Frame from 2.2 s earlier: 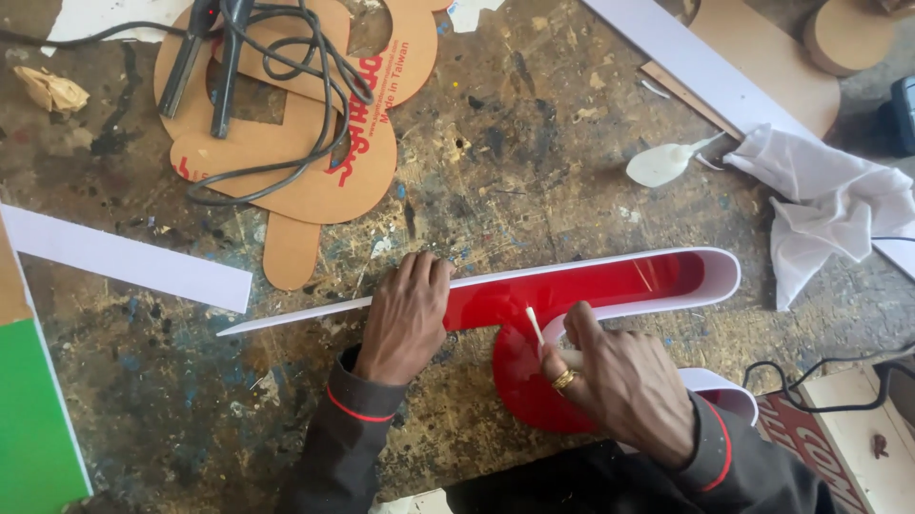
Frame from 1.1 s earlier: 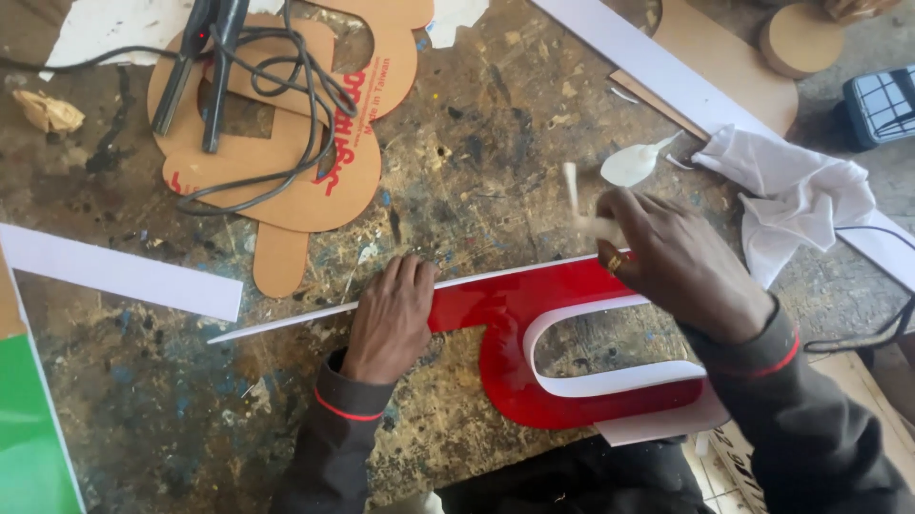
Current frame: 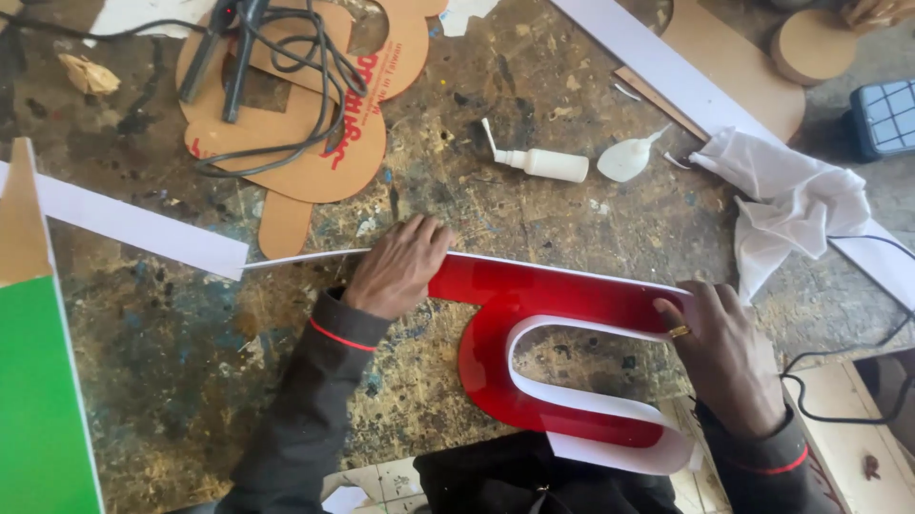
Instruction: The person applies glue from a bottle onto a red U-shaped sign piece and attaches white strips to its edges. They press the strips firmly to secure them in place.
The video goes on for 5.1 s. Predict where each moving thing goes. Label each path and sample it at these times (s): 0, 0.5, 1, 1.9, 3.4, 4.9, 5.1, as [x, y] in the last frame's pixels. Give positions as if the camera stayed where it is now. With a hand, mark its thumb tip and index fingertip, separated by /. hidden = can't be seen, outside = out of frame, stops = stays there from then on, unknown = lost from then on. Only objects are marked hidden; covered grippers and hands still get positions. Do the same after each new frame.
red letter sign piece with white edge strip: [503, 307] [500, 308] [474, 291] [464, 281] [483, 293] [496, 300] [494, 298]
left hand: [423, 250]/[445, 245] [429, 270]/[446, 266] [426, 262]/[420, 254] [421, 274]/[420, 269] [428, 287]/[430, 283] [451, 304]/[450, 293] [448, 303]/[448, 293]
right hand: [662, 306]/[677, 291] [498, 285]/[504, 260] [479, 260]/[480, 268] [481, 264]/[471, 260] [528, 276]/[522, 261] [564, 263]/[564, 249] [563, 256]/[564, 256]

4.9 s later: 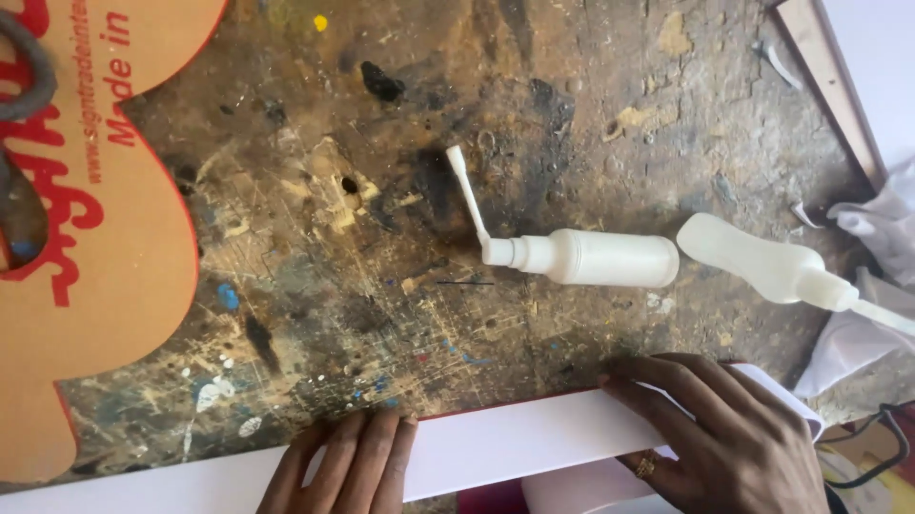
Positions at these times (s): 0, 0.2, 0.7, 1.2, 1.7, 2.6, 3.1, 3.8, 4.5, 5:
red letter sign piece with white edge strip: [500, 497] [497, 490] [480, 497] [489, 502] [527, 454] [540, 434] [538, 446] [516, 456] [507, 444] [519, 441]
translucent squeeze glue bottle: [758, 260] [758, 260] [758, 260] [758, 260] [758, 260] [505, 508] outside outside outside outside
left hand: [413, 456]/[407, 423] [408, 456]/[402, 416] [405, 433]/[399, 423] [402, 441]/[395, 420] [392, 432]/[380, 438] [377, 415]/[382, 420] [394, 437]/[383, 420] [391, 433]/[383, 413] [369, 427]/[386, 402] [359, 424]/[391, 413]
right hand: [621, 442]/[608, 379] [625, 440]/[604, 384] [583, 439]/[557, 397] [569, 438]/[541, 398] [726, 324]/[875, 283] outside/[533, 494] outside/[530, 511] outside/[625, 500] outside/[605, 507] outside

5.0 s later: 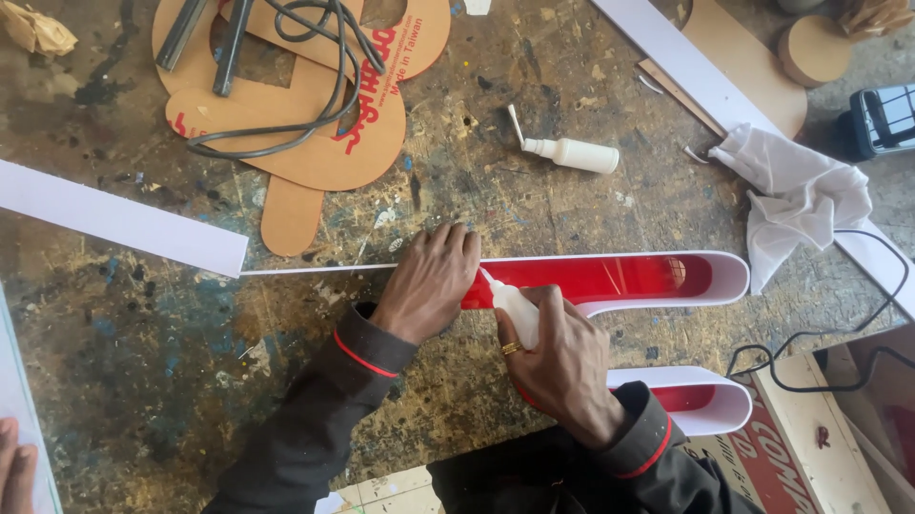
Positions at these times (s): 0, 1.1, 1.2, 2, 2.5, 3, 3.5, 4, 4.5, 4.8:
red letter sign piece with white edge strip: [543, 278] [542, 296] [544, 297] [547, 288] [541, 294] [545, 297] [547, 296] [542, 301] [515, 293] [518, 299]
white spray bottle with long nozzle: [582, 156] [582, 156] [569, 156] [569, 336] [615, 326] [646, 314] [602, 217] [574, 153] stops
translucent squeeze glue bottle: [516, 311] [653, 122] [644, 133] stops
left hand: [448, 261]/[467, 252] [443, 286]/[467, 247] [444, 284]/[467, 245] [450, 268]/[468, 257] [450, 272]/[468, 256] [434, 277]/[464, 252] [440, 283]/[465, 253] [442, 286]/[465, 254] [441, 288]/[465, 258] [411, 275]/[434, 262]
right hand: [500, 314]/[531, 301] [600, 174]/[622, 138] [565, 183]/[572, 138] [546, 331]/[577, 355] [593, 321]/[630, 352] [633, 306]/[653, 335] [607, 254]/[614, 210] [550, 261]/[546, 252] [539, 275]/[534, 282] [545, 276]/[535, 284]

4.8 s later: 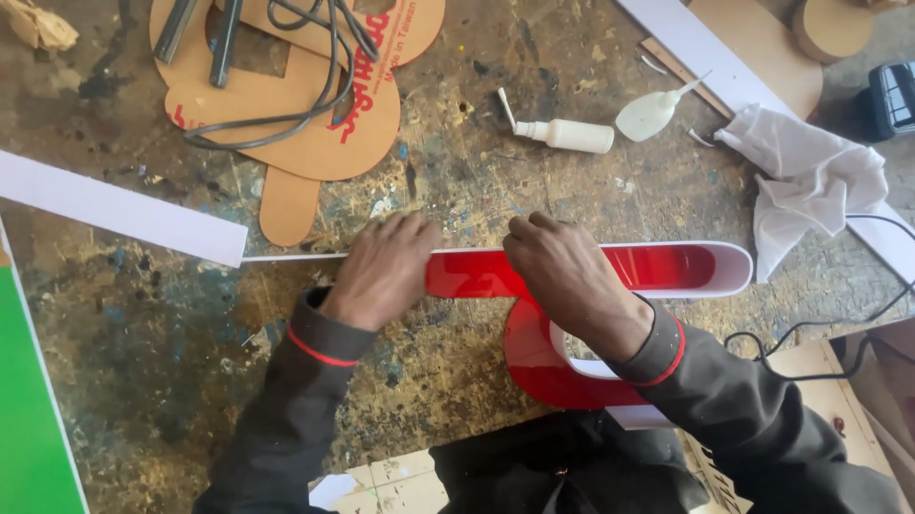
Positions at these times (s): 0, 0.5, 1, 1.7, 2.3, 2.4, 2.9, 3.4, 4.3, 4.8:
red letter sign piece with white edge strip: [515, 286] [520, 285] [526, 288] [542, 290] [554, 306] [552, 305] [555, 282] [533, 284] [537, 305] [547, 308]
left hand: [407, 261]/[431, 248] [428, 254]/[424, 251] [431, 254]/[423, 252] [425, 233]/[432, 236] [429, 229]/[446, 226] [433, 221]/[449, 226] [475, 161]/[500, 169] [489, 155]/[503, 161] [560, 194]/[571, 193] [602, 207]/[591, 201]
right hand: [541, 262]/[531, 270] [538, 250]/[528, 263] [519, 258]/[522, 256] [608, 400]/[591, 384] [600, 429]/[595, 421] [597, 428]/[588, 421] [554, 430]/[556, 387] [653, 413]/[642, 385] [569, 396]/[583, 320] [594, 260]/[589, 246]

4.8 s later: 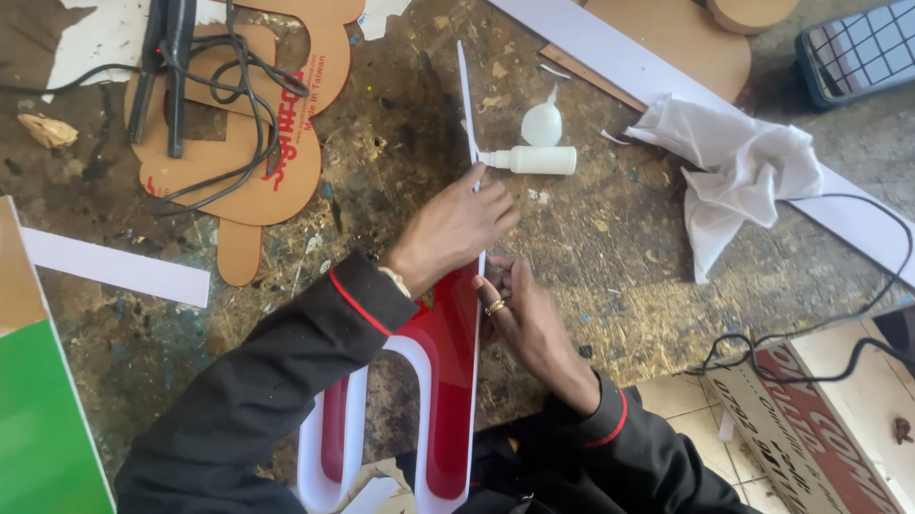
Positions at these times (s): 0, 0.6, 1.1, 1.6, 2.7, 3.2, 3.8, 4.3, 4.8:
red letter sign piece with white edge strip: [446, 328] [447, 305] [451, 299] [450, 304] [450, 303] [460, 303] stops
left hand: [500, 225]/[496, 218] [488, 225]/[486, 224] [483, 222]/[483, 229] [481, 227]/[485, 233] [431, 225]/[440, 205] [429, 231]/[444, 216] [437, 234]/[453, 219] [444, 222]/[463, 217] [452, 239]/[461, 221]
right hand: [470, 282]/[488, 264] [479, 261]/[488, 264] [476, 267]/[493, 261] [468, 275]/[491, 274] [471, 264]/[487, 256] [479, 278]/[489, 257] stops

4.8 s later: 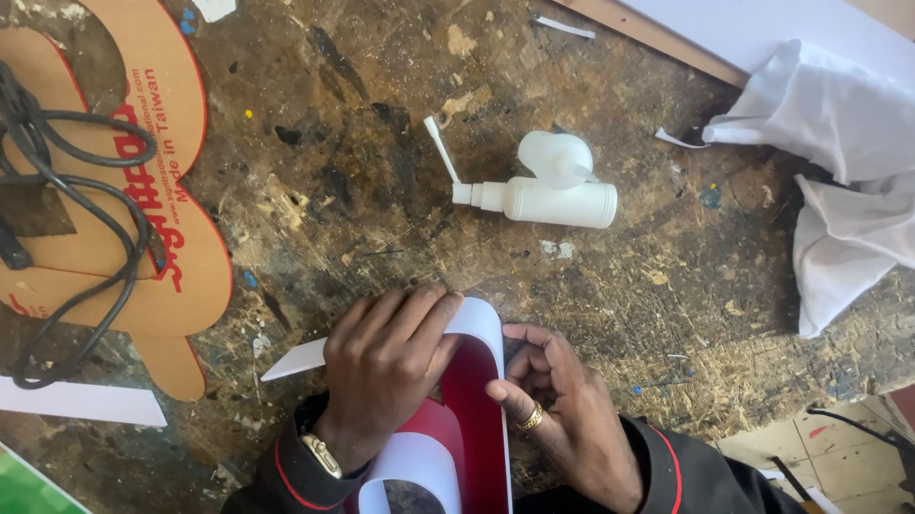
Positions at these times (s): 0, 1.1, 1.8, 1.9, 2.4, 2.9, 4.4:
left hand: [445, 315]/[452, 297] [458, 302]/[464, 301] [461, 301]/[467, 299] [460, 301]/[467, 298] [458, 304]/[469, 293] [461, 299]/[467, 292] [465, 296]/[473, 294]
right hand: [493, 389]/[505, 335] [493, 389]/[504, 334] [492, 389]/[503, 334] [493, 390]/[503, 334] [493, 387]/[505, 333] [494, 383]/[519, 340] [488, 369]/[501, 322]

